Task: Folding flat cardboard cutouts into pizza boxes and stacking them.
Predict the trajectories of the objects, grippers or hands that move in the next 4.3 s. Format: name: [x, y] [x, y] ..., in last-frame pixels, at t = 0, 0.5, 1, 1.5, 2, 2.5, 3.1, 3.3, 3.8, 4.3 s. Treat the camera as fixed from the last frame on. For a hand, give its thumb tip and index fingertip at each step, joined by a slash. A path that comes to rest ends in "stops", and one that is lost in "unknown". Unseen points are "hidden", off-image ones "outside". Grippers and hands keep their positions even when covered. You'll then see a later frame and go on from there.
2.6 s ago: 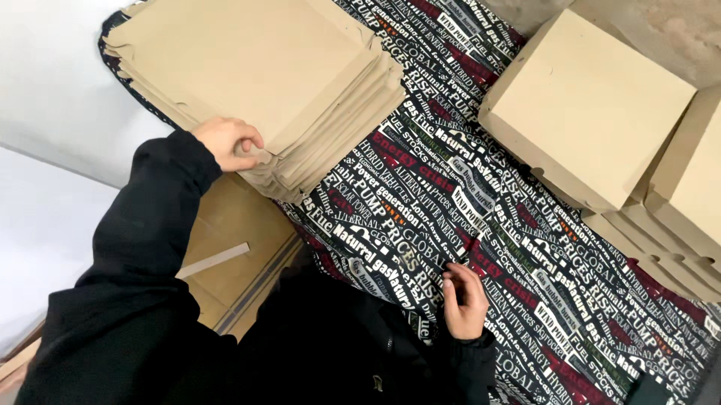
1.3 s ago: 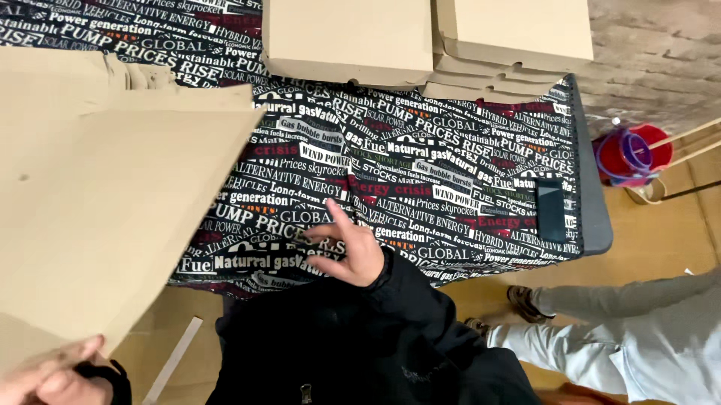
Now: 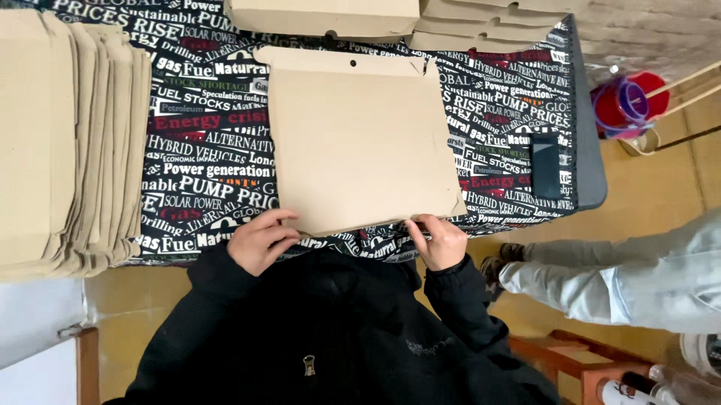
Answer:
cardboard pizza box half with hole and half-moon cut: [360, 144] [350, 144] [372, 183] [365, 185] [358, 161] [315, 143] [343, 152] [340, 155] [349, 146] [354, 139]
left hand: [295, 235]/[295, 233] [279, 232]/[279, 232] [268, 257]/[270, 254] [266, 257]/[268, 253] [296, 249]/[286, 251] [342, 269]/[349, 252] [246, 225]/[252, 219] [256, 234]/[250, 230] [289, 234]/[288, 229] [307, 231]/[306, 224]
right hand: [408, 223]/[416, 221] [469, 190]/[474, 177] [459, 123]/[459, 116] [455, 119]/[436, 119] [467, 126]/[468, 107] [355, 258]/[349, 233] [418, 224]/[425, 223] [427, 221]/[422, 215] [388, 216]/[392, 199] [362, 227]/[354, 224]

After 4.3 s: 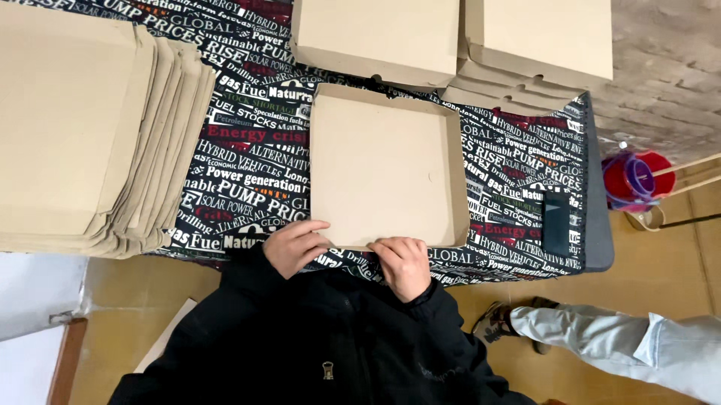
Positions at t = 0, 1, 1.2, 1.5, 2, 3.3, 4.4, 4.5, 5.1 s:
cardboard pizza box half with hole and half-moon cut: [386, 169] [468, 183] stops
plain cardboard pizza box half: [62, 124] [62, 124] [62, 124] outside [103, 153] [160, 160] [174, 150] [179, 151] [226, 172]
cardboard pizza box half with dark speck: hidden hidden hidden hidden hidden [119, 278] [131, 271] [139, 272] [60, 200]
left hand: [327, 248]/[328, 240] [123, 185]/[84, 174] [115, 180]/[99, 191] [100, 201]/[103, 203] [181, 248]/[190, 239] [64, 250]/[73, 246] [108, 220]/[72, 209] [111, 226]/[77, 214] unknown
right hand: [379, 252]/[372, 247] [457, 257]/[455, 247] [451, 259]/[453, 242] [449, 257]/[447, 244] [384, 251]/[382, 231] [267, 215]/[266, 205] [247, 239]/[251, 199] [231, 265]/[210, 217] [321, 234]/[308, 222]

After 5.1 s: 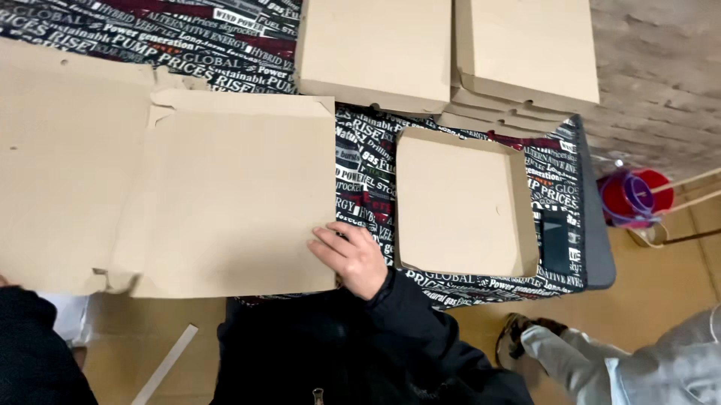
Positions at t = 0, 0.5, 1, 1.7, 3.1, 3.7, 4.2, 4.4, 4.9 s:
cardboard pizza box half with hole and half-moon cut: [464, 202] [464, 202] [464, 202] [464, 202] [464, 202] [464, 202] [464, 201] [465, 220] [481, 215]
plain cardboard pizza box half: [231, 197] [293, 200] [282, 202] [298, 203] [303, 216] [308, 225] [302, 229] [296, 231] [298, 219]
cardboard pizza box half with dark speck: [56, 227] [9, 171] [107, 167] stops
right hand: [321, 255]/[309, 244] [386, 266]/[365, 249] [338, 286]/[330, 278] [343, 291]/[326, 283] [358, 302]/[339, 291] [431, 275]/[420, 283] [463, 271]/[455, 287] [469, 287]/[460, 302] [497, 284]/[498, 285]

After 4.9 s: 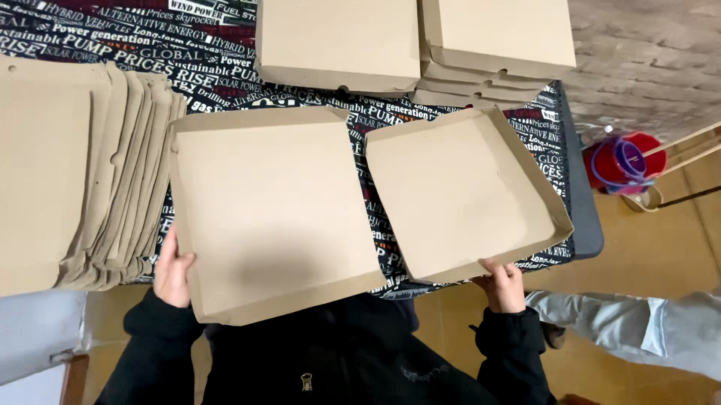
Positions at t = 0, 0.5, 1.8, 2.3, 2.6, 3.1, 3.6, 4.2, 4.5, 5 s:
cardboard pizza box half with hole and half-moon cut: [464, 194] [479, 176] [361, 176] [347, 198] [344, 194] [335, 199] [337, 198] [352, 191] [348, 117] [345, 20]
plain cardboard pizza box half: [274, 214] [308, 199] [288, 214] hidden hidden hidden hidden hidden hidden hidden
left hand: [191, 250]/[177, 210] [238, 238]/[223, 200] [289, 127]/[284, 112] [261, 133]/[263, 125] [261, 171]/[249, 148] [275, 292]/[244, 232] [279, 279]/[271, 247] [284, 278]/[295, 258] [262, 206]/[267, 187] [293, 91]/[277, 41]
right hand: [484, 262]/[485, 263] [461, 247]/[468, 241] [377, 276]/[378, 237] [346, 294]/[330, 257] [342, 276]/[329, 258] [336, 290]/[328, 275] [383, 269]/[391, 246] [430, 264]/[429, 245] [434, 217]/[438, 190] [394, 217]/[396, 199]

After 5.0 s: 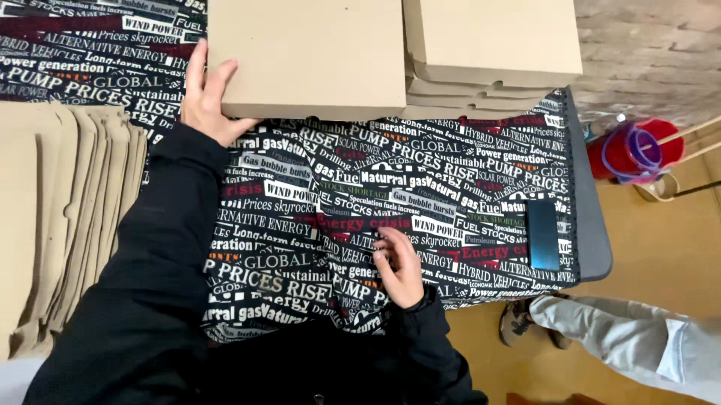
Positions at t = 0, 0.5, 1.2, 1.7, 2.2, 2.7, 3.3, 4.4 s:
cardboard pizza box half with hole and half-moon cut: [306, 39] [319, 21] [305, 7] [304, 13] [300, 3] [284, 101] stops
cardboard pizza box half with dark speck: [16, 231] [16, 231] [16, 231] [16, 231] [16, 231] outside outside [314, 236]
left hand: [259, 116]/[233, 64] [274, 107]/[242, 43] [278, 103]/[242, 43] [273, 86]/[238, 41] [274, 97]/[226, 35] [113, 234]/[89, 231] [68, 311]/[68, 303] [271, 336]/[267, 328]
right hand: [377, 253]/[379, 230] [377, 236]/[383, 211] [389, 92]/[391, 81] [369, 107]/[378, 92] [370, 147]/[369, 143] [343, 254]/[336, 242] [342, 271]/[339, 260] [345, 319]/[350, 316]

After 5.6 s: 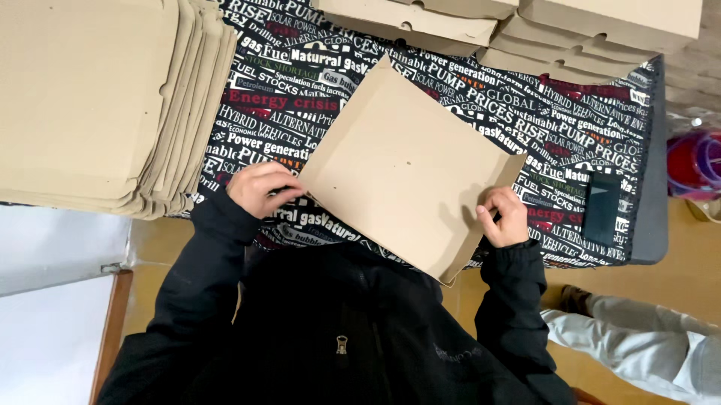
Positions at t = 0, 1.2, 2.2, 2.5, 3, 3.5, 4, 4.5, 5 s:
cardboard pizza box half with dark speck: [408, 171] [485, 145] stops
cardboard pizza box half with round hole: [73, 96] [73, 96] [55, 107] [195, 115] [259, 135] [269, 131] [278, 132] [278, 125] [219, 116]
left hand: [302, 190]/[300, 187] [404, 211]/[412, 173] [147, 151]/[149, 156] [264, 226]/[258, 226] [265, 280]/[243, 261] [261, 253]/[246, 256] [264, 251]/[246, 257] [253, 239]/[246, 236] [171, 200]/[159, 188]
right hand: [479, 207]/[487, 214] [421, 231]/[421, 218] [363, 244]/[357, 238] [343, 226]/[348, 189] [314, 224]/[319, 205] [308, 224]/[319, 214] [310, 230]/[323, 219] [308, 234]/[308, 208] [352, 198]/[350, 180]

